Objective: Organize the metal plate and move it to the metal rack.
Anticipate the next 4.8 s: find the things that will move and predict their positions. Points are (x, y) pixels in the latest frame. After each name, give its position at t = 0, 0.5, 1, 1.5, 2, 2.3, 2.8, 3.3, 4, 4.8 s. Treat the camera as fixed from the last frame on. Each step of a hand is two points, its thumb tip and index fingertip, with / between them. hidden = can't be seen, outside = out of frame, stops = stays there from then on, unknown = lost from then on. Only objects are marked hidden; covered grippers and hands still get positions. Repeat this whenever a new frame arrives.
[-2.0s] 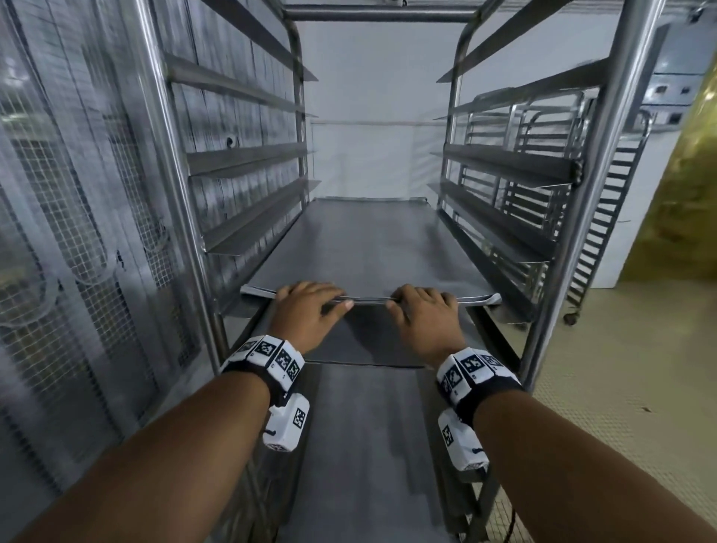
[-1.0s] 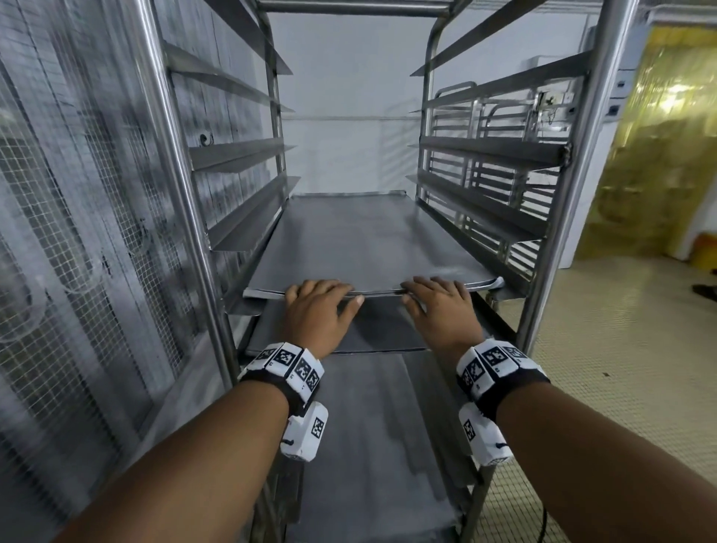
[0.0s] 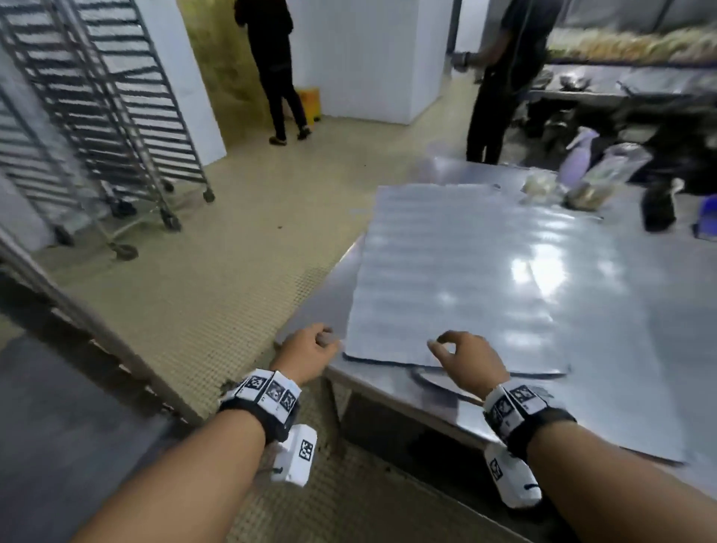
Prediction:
flat metal baking trays: (448, 269) (468, 269) (453, 259) (475, 272) (494, 273) (507, 277) (544, 278) (557, 300) (576, 339) (573, 317)
left hand: (339, 344)/(329, 332) (377, 339)/(352, 330) (385, 296)/(365, 306) (406, 305)/(385, 306) (408, 324)/(392, 324) (422, 326)/(407, 319) (450, 322)/(431, 315) (455, 334)/(437, 330) (460, 374)/(443, 369) (454, 361)/(446, 364)
right hand: (427, 341)/(434, 346) (550, 365)/(564, 357) (533, 336)/(554, 337) (572, 352)/(594, 339) (582, 362)/(605, 350) (582, 353)/(615, 352) (632, 367)/(670, 362) (642, 391)/(680, 393) (678, 444)/(711, 439) (664, 426)/(701, 434)

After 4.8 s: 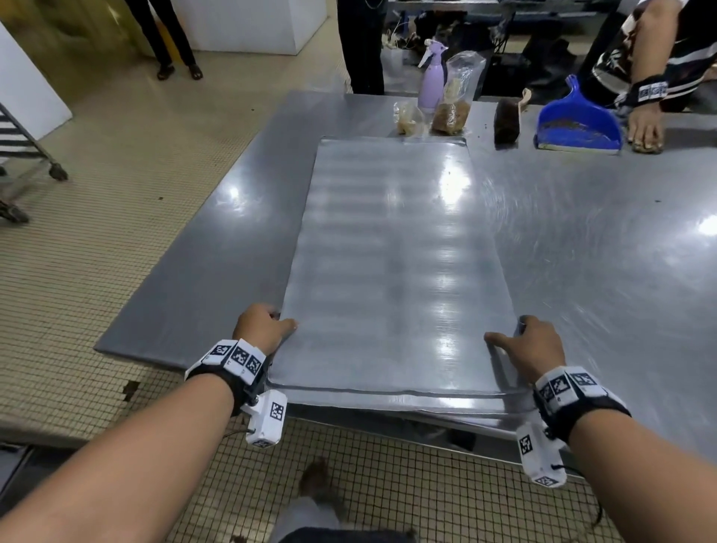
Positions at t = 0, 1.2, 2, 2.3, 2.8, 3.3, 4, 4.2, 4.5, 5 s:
flat metal baking trays: (395, 255) (396, 270) (386, 300) (397, 318) (452, 373) (476, 403) (446, 370) (420, 360) (351, 325) outside
left hand: (296, 324)/(288, 328) (357, 413)/(336, 405) (279, 413)/(265, 397) (285, 440)/(270, 414) (346, 529)/(306, 476) (357, 530)/(325, 514) (322, 437)/(311, 443) (298, 439)/(289, 446) (225, 465)/(211, 485) outside
right hand: (485, 337)/(515, 335) (434, 418)/(450, 415) (489, 436)/(532, 433) (496, 472)/(535, 452) outside/(609, 503) (626, 526)/(628, 515) (598, 444)/(604, 443) (574, 405)/(579, 402) (508, 316)/(520, 320) (326, 341)/(345, 333)

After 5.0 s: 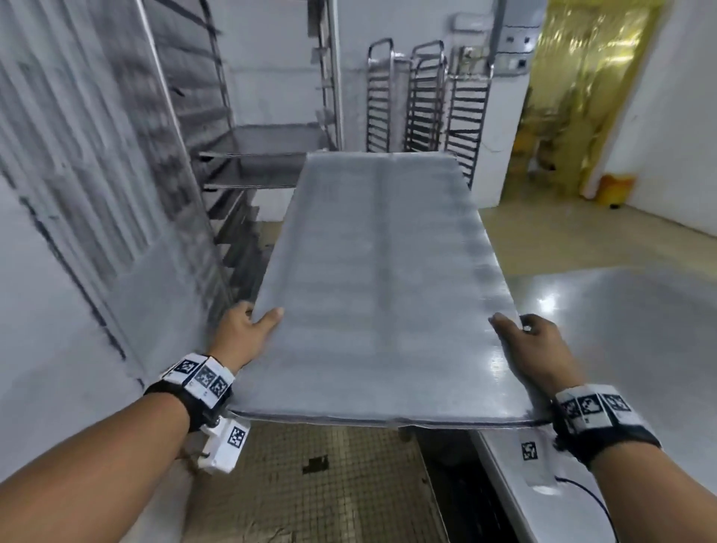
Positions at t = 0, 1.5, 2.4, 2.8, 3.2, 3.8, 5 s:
flat metal baking trays: (384, 274) (276, 273) (284, 247) (285, 243) (280, 232) (281, 232) (284, 227)
left hand: (284, 307)/(269, 319) (194, 290)/(179, 293) (222, 239)/(210, 249) (219, 239)/(214, 248) (229, 257)/(216, 247) (265, 265)/(257, 253) (270, 229)/(267, 228)
right hand: (496, 316)/(508, 332) (318, 272)/(346, 288) (325, 231)/(338, 237) (329, 231)/(338, 236) (300, 249)/(323, 242) (296, 258)/(298, 245) (286, 224)/(291, 222)

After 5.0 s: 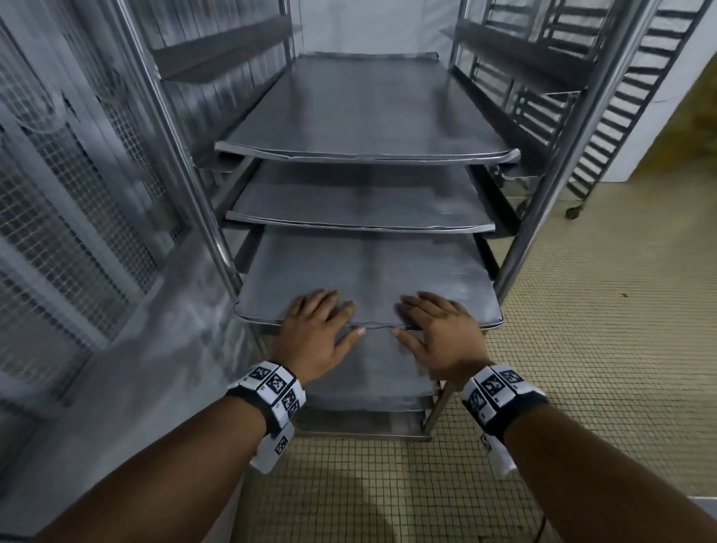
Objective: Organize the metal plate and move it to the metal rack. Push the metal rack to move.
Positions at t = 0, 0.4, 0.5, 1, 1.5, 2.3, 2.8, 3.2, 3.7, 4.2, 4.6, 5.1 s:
flat metal baking trays: (369, 269) (369, 265) (371, 264) (369, 258) (373, 249) stops
tall wheeled metal rack: (370, 162) (370, 162) (370, 162) (370, 162) (368, 142) (374, 110) (379, 104) (381, 97) (403, 82) (422, 64) (412, 59) (395, 46)
left hand: (358, 329)/(348, 310) (357, 298)/(349, 286) (357, 290)/(351, 278) (343, 282)/(334, 280) (207, 115)/(128, 77) outside outside outside outside outside outside outside
right hand: (396, 330)/(399, 308) (391, 296)/(393, 284) (390, 289)/(392, 276) (406, 283)/(402, 270) (569, 100)/(617, 102) outside outside outside outside outside outside outside

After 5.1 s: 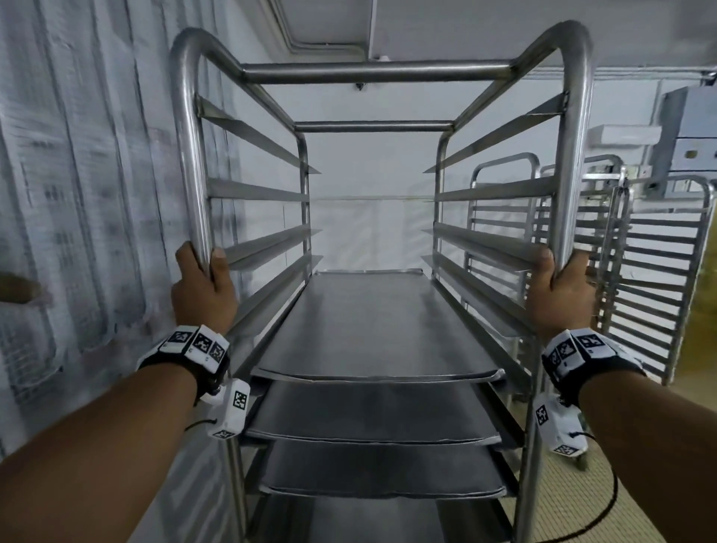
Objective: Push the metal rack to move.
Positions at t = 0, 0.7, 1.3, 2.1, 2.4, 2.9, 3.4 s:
tall wheeled metal rack: (378, 341) (384, 286) (375, 267) (358, 253) (360, 250) (364, 247) (366, 247)
left hand: (214, 251)/(194, 248) (278, 234)/(259, 229) (296, 227)/(282, 228) (298, 222)/(292, 227) (302, 221)/(296, 226) (312, 220)/(306, 225) (315, 221)/(308, 224)
right hand: (555, 254)/(567, 268) (481, 232)/(491, 243) (453, 227)/(461, 233) (422, 222)/(429, 229) stops

